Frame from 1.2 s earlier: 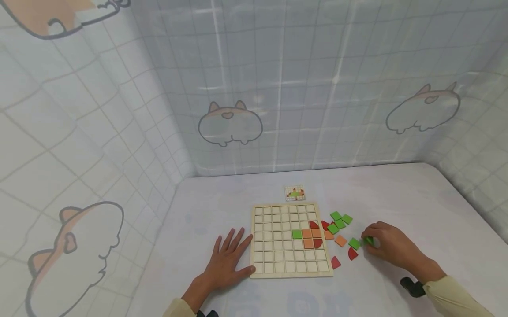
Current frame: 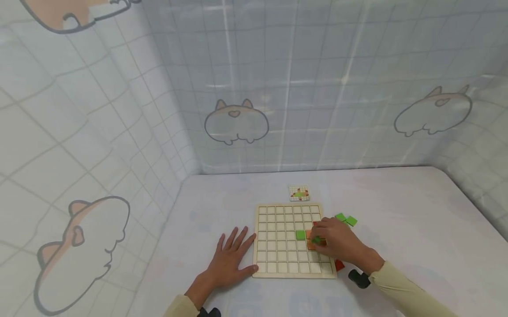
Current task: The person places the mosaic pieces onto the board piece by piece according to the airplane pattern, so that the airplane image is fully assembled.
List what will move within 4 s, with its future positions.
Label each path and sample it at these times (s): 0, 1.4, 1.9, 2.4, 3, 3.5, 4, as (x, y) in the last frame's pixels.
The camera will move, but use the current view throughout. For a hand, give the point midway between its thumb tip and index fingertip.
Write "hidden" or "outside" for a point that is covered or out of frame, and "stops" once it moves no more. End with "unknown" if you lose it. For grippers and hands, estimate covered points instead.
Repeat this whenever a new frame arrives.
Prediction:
green square tile: (317, 240) (302, 246) stops
right hand: (305, 246) (294, 252) (303, 252) (316, 252) (334, 251) (341, 250) (346, 249)

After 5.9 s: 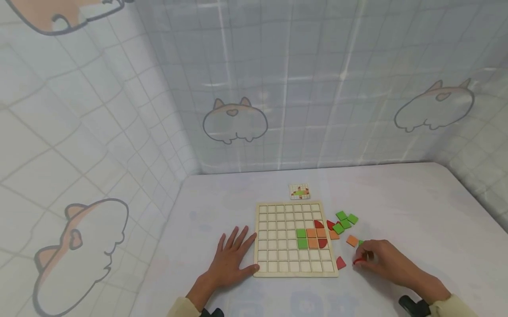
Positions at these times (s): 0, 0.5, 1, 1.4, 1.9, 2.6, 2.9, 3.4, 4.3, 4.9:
red quarter-circle tile: (359, 261) (334, 235) (309, 220) (305, 212) (295, 217) (290, 218) stops
right hand: (350, 265) (329, 240) (305, 222) (299, 213) (290, 217) (283, 218) (284, 219) (286, 218) (312, 226) (327, 234)

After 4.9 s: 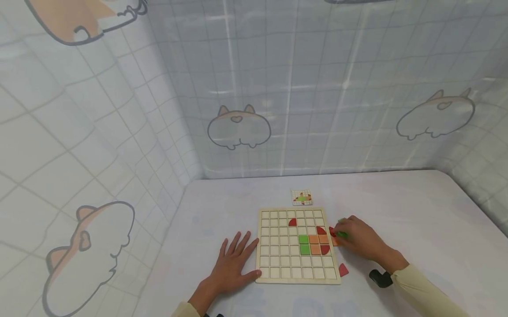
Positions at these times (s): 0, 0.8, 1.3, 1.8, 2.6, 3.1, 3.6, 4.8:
orange square tile: hidden (355, 248) (357, 249) (359, 249) (363, 255) (364, 258) (354, 252) (299, 233)
green square tile: (342, 234) (343, 248) (344, 247) (348, 247) (351, 248) (351, 248) (351, 248) hidden
right hand: (329, 240) (334, 254) (337, 253) (342, 253) (360, 261) (360, 264) (349, 257) (293, 235)

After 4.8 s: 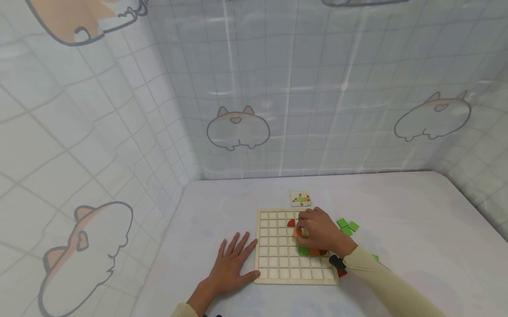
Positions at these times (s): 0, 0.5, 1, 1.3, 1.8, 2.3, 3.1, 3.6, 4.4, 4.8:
right hand: (292, 236) (289, 236) (287, 235) (284, 236) (288, 236) (301, 239) (287, 234) (288, 236) (303, 237) (317, 241)

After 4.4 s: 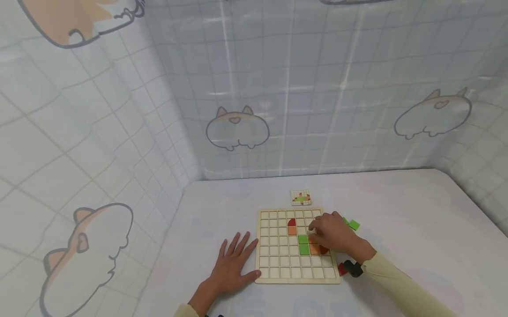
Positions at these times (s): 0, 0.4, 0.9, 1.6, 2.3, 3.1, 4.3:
green square tile: hidden hidden (351, 247) (351, 247) (349, 248) (325, 245) (294, 241)
right hand: (303, 237) (317, 241) (336, 249) (354, 257) (346, 255) (321, 250) (289, 245)

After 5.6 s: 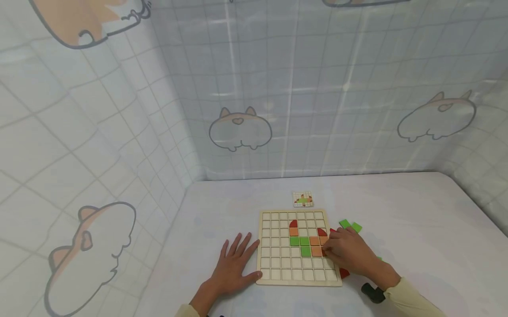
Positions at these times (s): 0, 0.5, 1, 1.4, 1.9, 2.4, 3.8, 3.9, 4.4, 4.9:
green square tile: (377, 260) (377, 260) (377, 260) (376, 261) (374, 260) (340, 254) (298, 252) stops
right hand: (319, 256) (341, 260) (361, 268) (373, 272) (370, 269) (336, 261) (290, 258) (290, 258) (294, 256) (307, 257)

